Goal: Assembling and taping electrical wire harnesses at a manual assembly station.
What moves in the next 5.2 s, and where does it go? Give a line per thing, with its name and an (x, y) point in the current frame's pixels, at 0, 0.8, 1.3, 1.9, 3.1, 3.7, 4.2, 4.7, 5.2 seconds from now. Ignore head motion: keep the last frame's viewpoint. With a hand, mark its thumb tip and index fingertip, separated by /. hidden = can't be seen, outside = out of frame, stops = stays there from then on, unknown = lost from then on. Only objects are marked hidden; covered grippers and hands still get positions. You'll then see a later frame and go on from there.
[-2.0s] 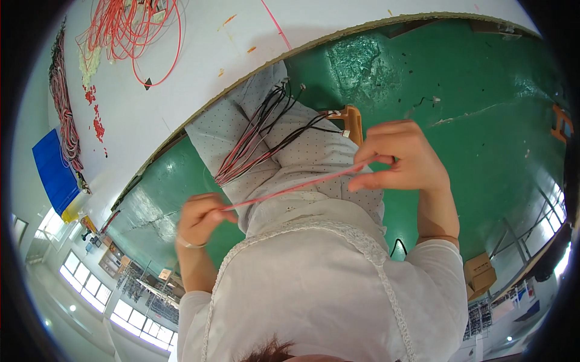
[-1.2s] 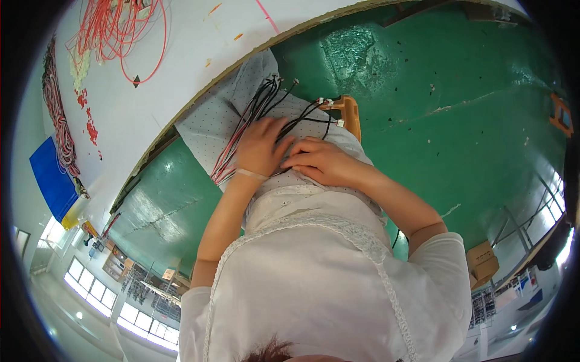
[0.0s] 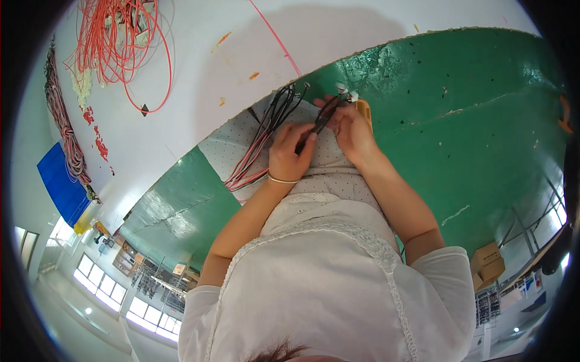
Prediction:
bundle of red, black and grey wire harnesses: (267, 149) (263, 158) (282, 153) (286, 156) (241, 285) (221, 251) (201, 238) stops
left hand: (310, 134)/(310, 124) (293, 124)/(293, 119) (292, 115)/(286, 109) (295, 91)/(286, 88) (257, 260)/(238, 271) (236, 219)/(222, 211) (230, 205)/(224, 192) (228, 207)/(231, 195) (218, 217)/(226, 203)
right hand: (340, 100)/(330, 97) (297, 88)/(307, 92) (320, 95)/(316, 96) (327, 96)/(322, 93) (257, 266)/(243, 250) (224, 208)/(220, 198) (208, 198)/(209, 191) (209, 199)/(212, 189) (213, 200)/(216, 187)

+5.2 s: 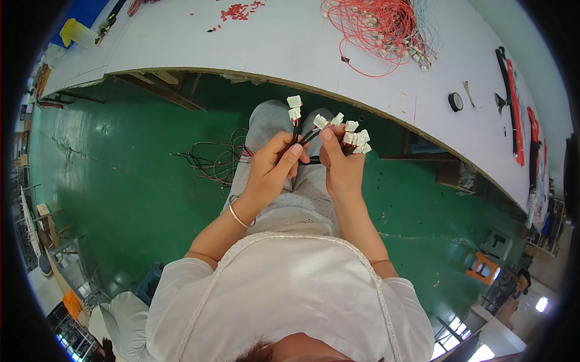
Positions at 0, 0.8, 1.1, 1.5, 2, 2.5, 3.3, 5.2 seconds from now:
bundle of red, black and grey wire harnesses: (247, 153) (251, 155) (251, 154) (252, 154) (254, 156) (256, 158) (227, 169) (117, 225)
left hand: (298, 147)/(305, 146) (310, 155)/(309, 147) (313, 158)/(305, 143) (315, 154)/(315, 144) (314, 154)/(313, 142) (316, 162)/(321, 145) (279, 155)/(277, 146) (41, 186)/(47, 165)
right hand: (322, 132)/(327, 129) (320, 135)/(312, 127) (329, 129)/(312, 115) (321, 136)/(305, 115) (322, 135)/(307, 117) (314, 145)/(305, 128) (262, 119)/(237, 64) unknown

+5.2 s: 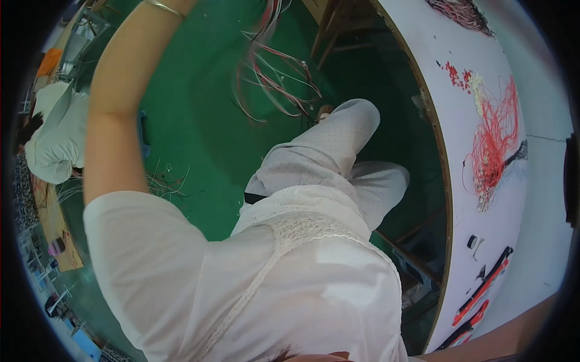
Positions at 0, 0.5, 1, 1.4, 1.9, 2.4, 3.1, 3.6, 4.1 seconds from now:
bundle of red, black and grey wire harnesses: (270, 41) outside (314, 27) (374, 19) outside outside outside outside outside
left hand: outside outside outside outside (258, 84)/(282, 55) (188, 33)/(195, 34) unknown

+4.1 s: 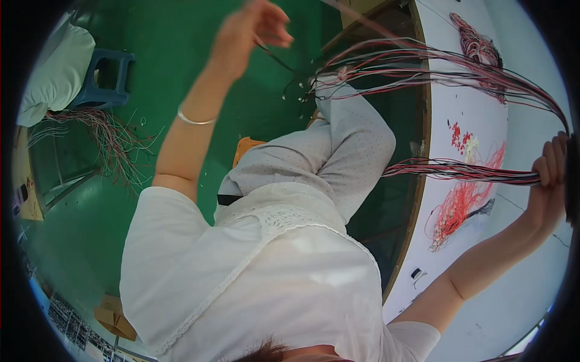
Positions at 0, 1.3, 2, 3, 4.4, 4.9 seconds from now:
bundle of red, black and grey wire harnesses: (517, 89) (463, 102) (442, 107) (446, 121) (454, 105) (460, 67)
left hand: (254, 6)/(277, 26) outside (525, 130)/(520, 143) (424, 131)/(427, 127) unknown

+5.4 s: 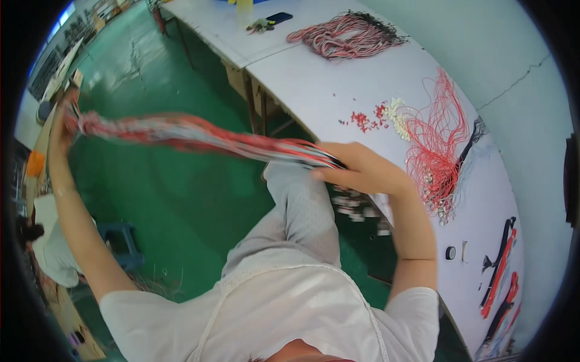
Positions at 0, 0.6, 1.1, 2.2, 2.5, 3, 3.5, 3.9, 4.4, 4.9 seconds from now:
bundle of red, black and grey wire harnesses: (199, 136) (375, 27) (370, 49) (389, 69) (389, 69) (389, 69) (389, 69) hidden hidden hidden
red, black and grey wires with white connector: hidden hidden hidden hidden hidden (414, 225) (400, 220) (390, 223) stops
roll of black electrical tape: (450, 253) (450, 253) (450, 253) (450, 253) (450, 253) (450, 253) (447, 261) (366, 242) (361, 235) (364, 235)
left hand: (72, 102)/(84, 93) (331, 43)/(328, 35) (340, 66)/(339, 56) (372, 237)/(380, 236) (363, 237)/(369, 236) (384, 240)/(385, 243) (371, 232)/(372, 235) (362, 228)/(363, 229) (358, 231)/(359, 229) (361, 235)/(361, 231)
right hand: (323, 172)/(318, 159) (417, 34)/(428, 21) (434, 161)/(442, 140) (421, 224)/(428, 220) (419, 207)/(427, 211) (383, 250)/(391, 250) (445, 269)/(450, 262) (373, 247)/(373, 242) (366, 238)/(367, 235) (368, 236)/(369, 234)

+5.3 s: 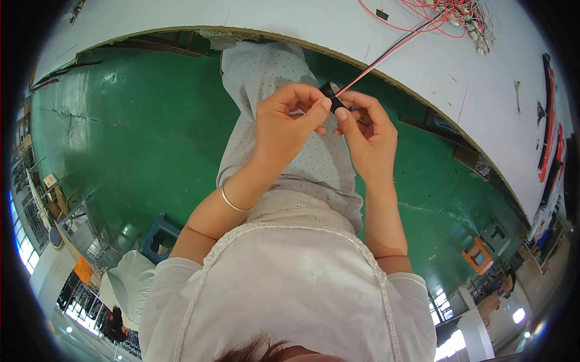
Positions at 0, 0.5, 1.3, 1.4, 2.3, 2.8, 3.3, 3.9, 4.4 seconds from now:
red, black and grey wires with white connector: (373, 66) (371, 56) (352, 69) (365, 56) (390, 72) (392, 84) (403, 89) (406, 94) (395, 99)
roll of black electrical tape: (333, 98) (303, 85) (321, 127) (318, 128) (289, 84) (305, 137) (298, 93) (296, 120) (329, 156)
left hand: (326, 101)/(323, 100) (308, 105)/(297, 98) (299, 124)/(300, 132) (298, 122)/(296, 123) (286, 113)/(284, 115) (273, 119)/(279, 113) (285, 110)/(289, 103) (277, 121)/(288, 108) (281, 136)/(301, 141)
right hand: (338, 108)/(339, 98) (318, 78)/(320, 62) (344, 128)/(334, 109) (334, 114)/(325, 98) (297, 89)/(310, 104) (311, 75)/(328, 114) (297, 70)/(321, 118) (307, 83)/(320, 106) (357, 150)/(311, 87)

